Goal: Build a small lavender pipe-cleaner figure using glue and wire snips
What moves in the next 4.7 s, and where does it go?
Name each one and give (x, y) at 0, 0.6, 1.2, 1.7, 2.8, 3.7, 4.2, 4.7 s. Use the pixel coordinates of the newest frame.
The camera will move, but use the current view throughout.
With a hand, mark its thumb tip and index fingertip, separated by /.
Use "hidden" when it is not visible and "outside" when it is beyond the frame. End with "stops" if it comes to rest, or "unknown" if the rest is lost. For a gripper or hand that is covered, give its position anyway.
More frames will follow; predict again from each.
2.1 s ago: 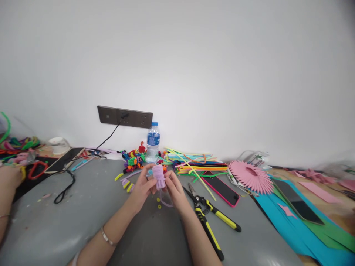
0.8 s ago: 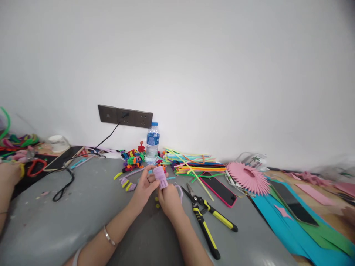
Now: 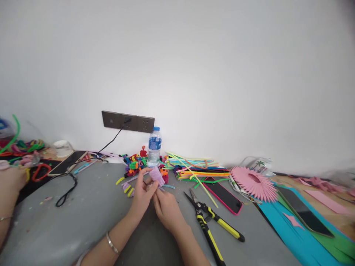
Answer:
right hand: (154, 194)/(150, 196) (162, 185)/(160, 189) (166, 181)/(168, 185) stops

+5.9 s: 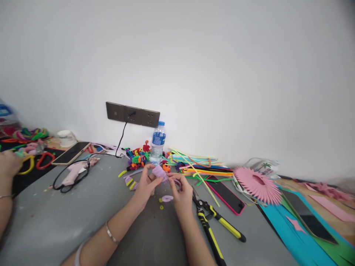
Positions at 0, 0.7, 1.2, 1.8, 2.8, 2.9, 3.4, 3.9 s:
right hand: (170, 178)/(169, 181) (171, 179)/(170, 182) (172, 178)/(171, 181) (172, 176)/(175, 180) (160, 183)/(163, 178) (162, 181)/(165, 174) stops

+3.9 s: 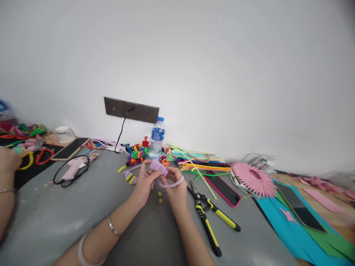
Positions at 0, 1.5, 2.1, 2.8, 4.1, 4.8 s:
lavender pipe-cleaner figure: (159, 168) (161, 169) (156, 166) (152, 163) (155, 164) (155, 165)
left hand: (161, 170)/(152, 164) (164, 172)/(153, 170) (158, 166)/(149, 167) stops
right hand: (162, 177)/(164, 169) (164, 175)/(168, 167) (168, 173)/(166, 164) (171, 174)/(163, 174) (168, 172)/(160, 172) (169, 172)/(159, 170)

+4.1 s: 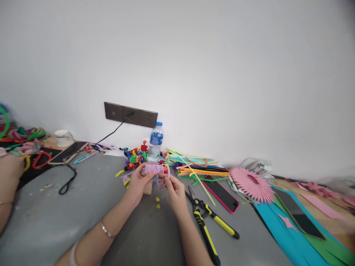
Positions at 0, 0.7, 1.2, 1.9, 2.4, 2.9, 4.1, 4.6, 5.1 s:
lavender pipe-cleaner figure: (154, 169) (153, 169) (155, 173) (166, 189) (156, 175) (163, 183) stops
black and yellow wire snips: (204, 214) (204, 214) (204, 214) (204, 214) (204, 214) (204, 217) (184, 217) (183, 217) (181, 216)
left hand: (155, 171)/(152, 165) (156, 171)/(152, 167) (159, 175)/(154, 169) (168, 197)/(166, 186) (160, 180)/(156, 172) (166, 188)/(165, 177) (167, 190)/(165, 183) stops
right hand: (166, 177)/(158, 176) (167, 177)/(157, 175) (173, 177)/(164, 172) (181, 173)/(173, 168) (177, 171)/(170, 172) (199, 222)/(205, 203) (184, 235)/(189, 204) (183, 233)/(188, 203) (180, 232)/(188, 201)

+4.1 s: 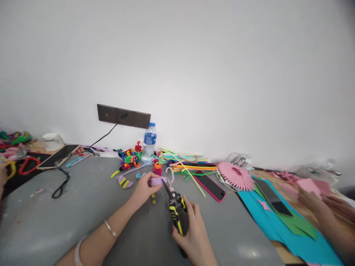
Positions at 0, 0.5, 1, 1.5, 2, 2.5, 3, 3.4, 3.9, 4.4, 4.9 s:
right hand: (179, 226)/(182, 197) (177, 224)/(181, 196) (175, 223)/(181, 195) (170, 217)/(185, 196) stops

